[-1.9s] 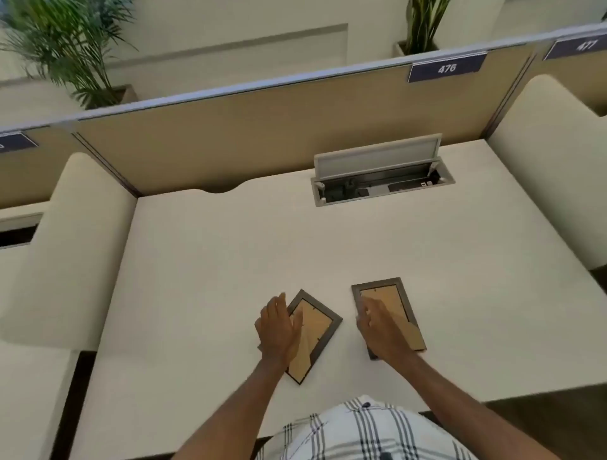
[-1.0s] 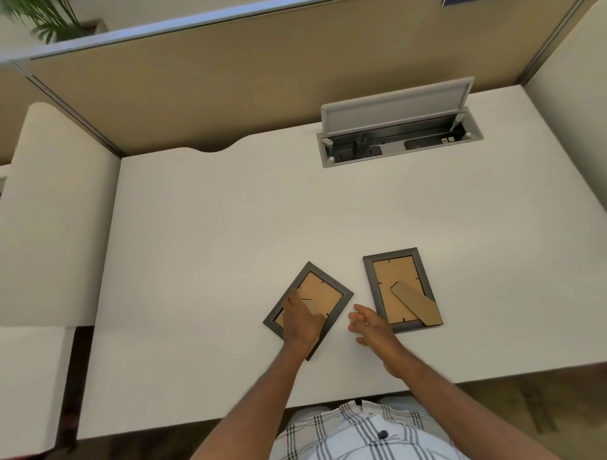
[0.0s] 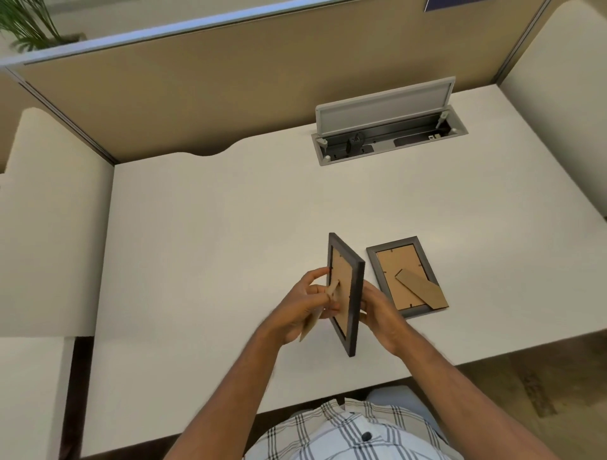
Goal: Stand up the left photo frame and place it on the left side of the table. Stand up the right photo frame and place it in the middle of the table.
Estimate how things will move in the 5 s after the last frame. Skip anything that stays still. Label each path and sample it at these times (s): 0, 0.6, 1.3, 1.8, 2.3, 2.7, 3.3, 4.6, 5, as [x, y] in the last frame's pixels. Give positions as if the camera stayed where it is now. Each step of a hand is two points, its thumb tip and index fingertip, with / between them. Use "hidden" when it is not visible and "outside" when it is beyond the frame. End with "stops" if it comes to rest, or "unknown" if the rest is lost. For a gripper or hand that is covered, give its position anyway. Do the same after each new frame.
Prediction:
black photo frame: [344, 293] [320, 303] [313, 291] stops
reddish-brown photo frame: [406, 278] [406, 278] [406, 278] [406, 278] [406, 278] [406, 278] [405, 277] [413, 272] [416, 262]
left hand: [339, 302]/[333, 273] [308, 291]/[314, 286] [279, 292]/[294, 289] [279, 293]/[293, 290] [280, 298]/[290, 295] [289, 329]/[287, 325] [389, 301]/[381, 299] [404, 286]/[394, 282] [409, 277]/[404, 277]
right hand: [353, 283]/[338, 284] [352, 290]/[340, 292] [344, 291]/[338, 282] [341, 289]/[336, 280] [344, 294]/[339, 282] [402, 281]/[397, 273] [424, 299]/[430, 275] [426, 277]/[430, 266] [419, 272]/[424, 274]

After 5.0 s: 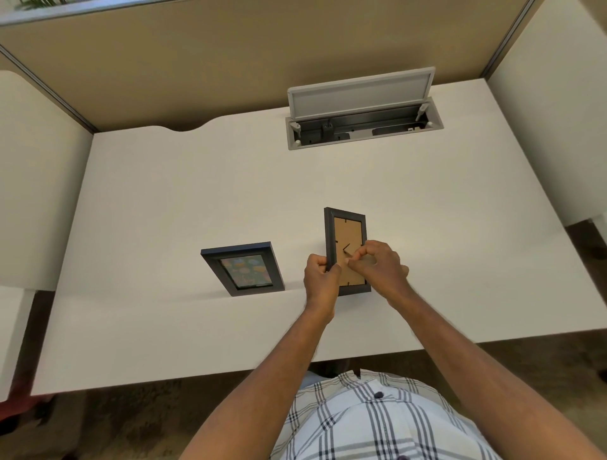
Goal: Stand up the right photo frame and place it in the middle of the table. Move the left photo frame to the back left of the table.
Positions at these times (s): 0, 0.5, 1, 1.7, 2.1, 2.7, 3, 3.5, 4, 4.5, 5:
black photo frame: [246, 270] [246, 270] [246, 270] [246, 270] [246, 270] [246, 270] [246, 270] [246, 270] [246, 270] [242, 265] [183, 216]
reddish-brown photo frame: [347, 251] [354, 253] [363, 249] [348, 257] [340, 261] [337, 254] stops
left hand: [339, 265]/[333, 264] [353, 257]/[349, 264] [335, 241]/[343, 247] [329, 253]/[331, 245] [324, 268]/[326, 258] [324, 259]/[324, 250] [310, 268]/[302, 259] [287, 293]/[290, 290] [212, 278]/[213, 275] [194, 245]/[224, 248] [126, 193]/[156, 193]
right hand: [345, 260]/[353, 263] [360, 261]/[358, 249] [370, 242]/[354, 245] [380, 261]/[366, 249] [370, 262]/[359, 245] [367, 255]/[356, 240] [367, 260]/[366, 244] [322, 291]/[323, 292] [278, 272]/[281, 255] [259, 267]/[253, 254] [199, 216]/[193, 202]

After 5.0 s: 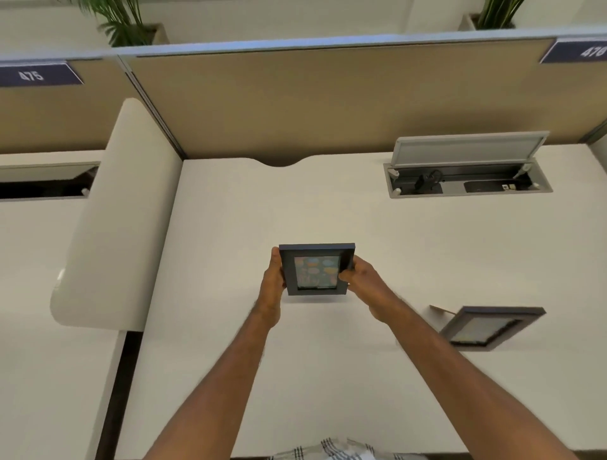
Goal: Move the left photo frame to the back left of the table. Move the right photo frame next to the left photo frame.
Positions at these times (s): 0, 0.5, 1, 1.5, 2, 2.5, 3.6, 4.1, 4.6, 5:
black photo frame: [317, 271] [254, 207] [243, 187] stops
reddish-brown photo frame: [487, 328] [487, 328] [487, 328] [487, 328] [487, 328] [487, 328] [477, 326] [382, 261] [322, 198] [310, 187]
left hand: [275, 246]/[301, 247] [216, 188]/[238, 187] [207, 170]/[225, 169] [206, 176]/[223, 177] [262, 248]/[266, 245] [401, 312]/[402, 318] [449, 311]/[463, 315] [352, 249]/[371, 250] [292, 187]/[305, 188] [283, 178]/[295, 178]
right hand: [338, 274]/[328, 257] [276, 206]/[270, 194] [261, 184]/[259, 176] [262, 188]/[261, 180] [317, 277]/[315, 261] [424, 371]/[423, 356] [502, 337]/[492, 317] [407, 265]/[398, 245] [343, 196]/[337, 182] [329, 185]/[326, 174]

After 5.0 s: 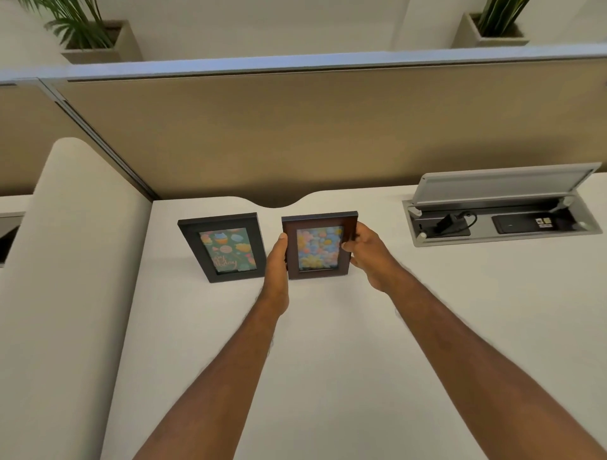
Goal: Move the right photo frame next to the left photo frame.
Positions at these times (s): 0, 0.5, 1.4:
reddish-brown photo frame: [320, 247] [313, 241] [306, 240]
left hand: [285, 239]/[300, 239] [282, 237]/[289, 235] [285, 263]/[273, 258]
right hand: [346, 245]/[339, 228] [338, 241]/[333, 224] [332, 240]/[327, 222]

